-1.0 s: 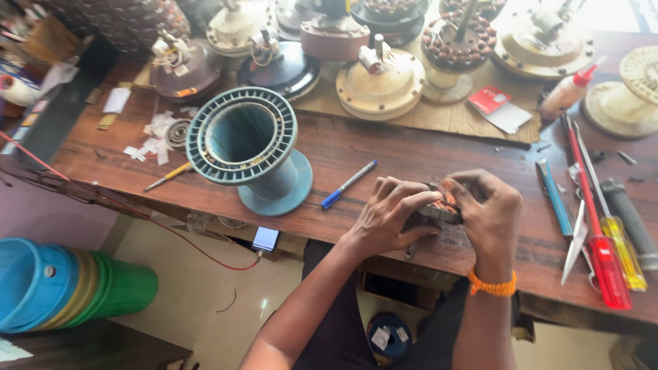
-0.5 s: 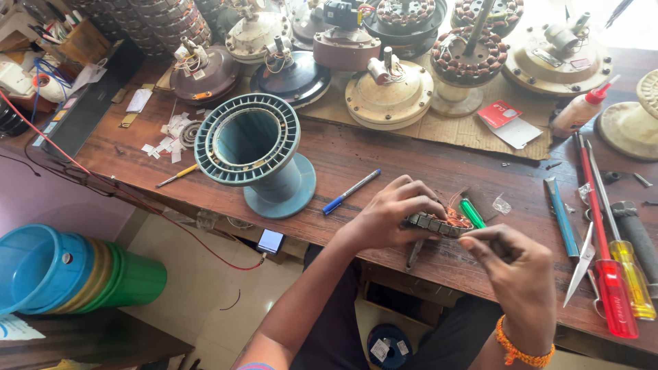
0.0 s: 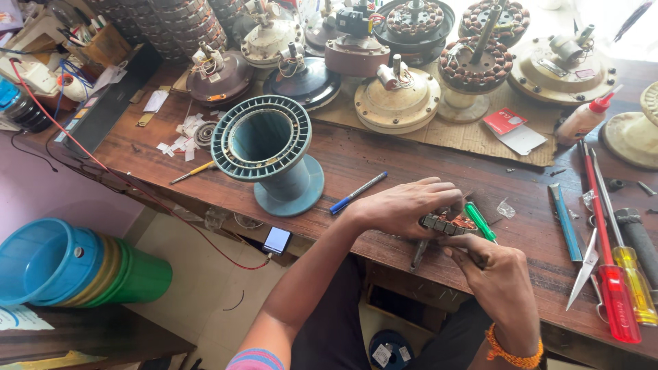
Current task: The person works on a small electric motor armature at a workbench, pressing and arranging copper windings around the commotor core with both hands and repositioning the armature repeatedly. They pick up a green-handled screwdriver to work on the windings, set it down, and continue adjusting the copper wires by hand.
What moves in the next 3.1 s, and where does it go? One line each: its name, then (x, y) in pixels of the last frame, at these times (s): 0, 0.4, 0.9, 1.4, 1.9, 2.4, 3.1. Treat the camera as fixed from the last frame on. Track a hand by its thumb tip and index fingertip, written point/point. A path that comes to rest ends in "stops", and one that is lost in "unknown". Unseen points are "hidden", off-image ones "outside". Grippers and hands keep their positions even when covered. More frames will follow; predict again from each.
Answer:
small motor armature with copper windings: (444, 224) (442, 224) (440, 220) (436, 217) (440, 218) (428, 216) (445, 222)
left hand: (439, 240)/(457, 210) (437, 234)/(455, 216) (434, 231)/(449, 210) (434, 237)/(437, 238) (431, 239)/(423, 240) (424, 228)/(415, 228) (431, 234)/(422, 230)
right hand: (449, 248)/(448, 237) (442, 247)/(440, 238) (438, 245)/(436, 235) (431, 247)/(434, 238) (447, 253)/(449, 246) (446, 232)/(451, 224) (451, 205)/(449, 200)

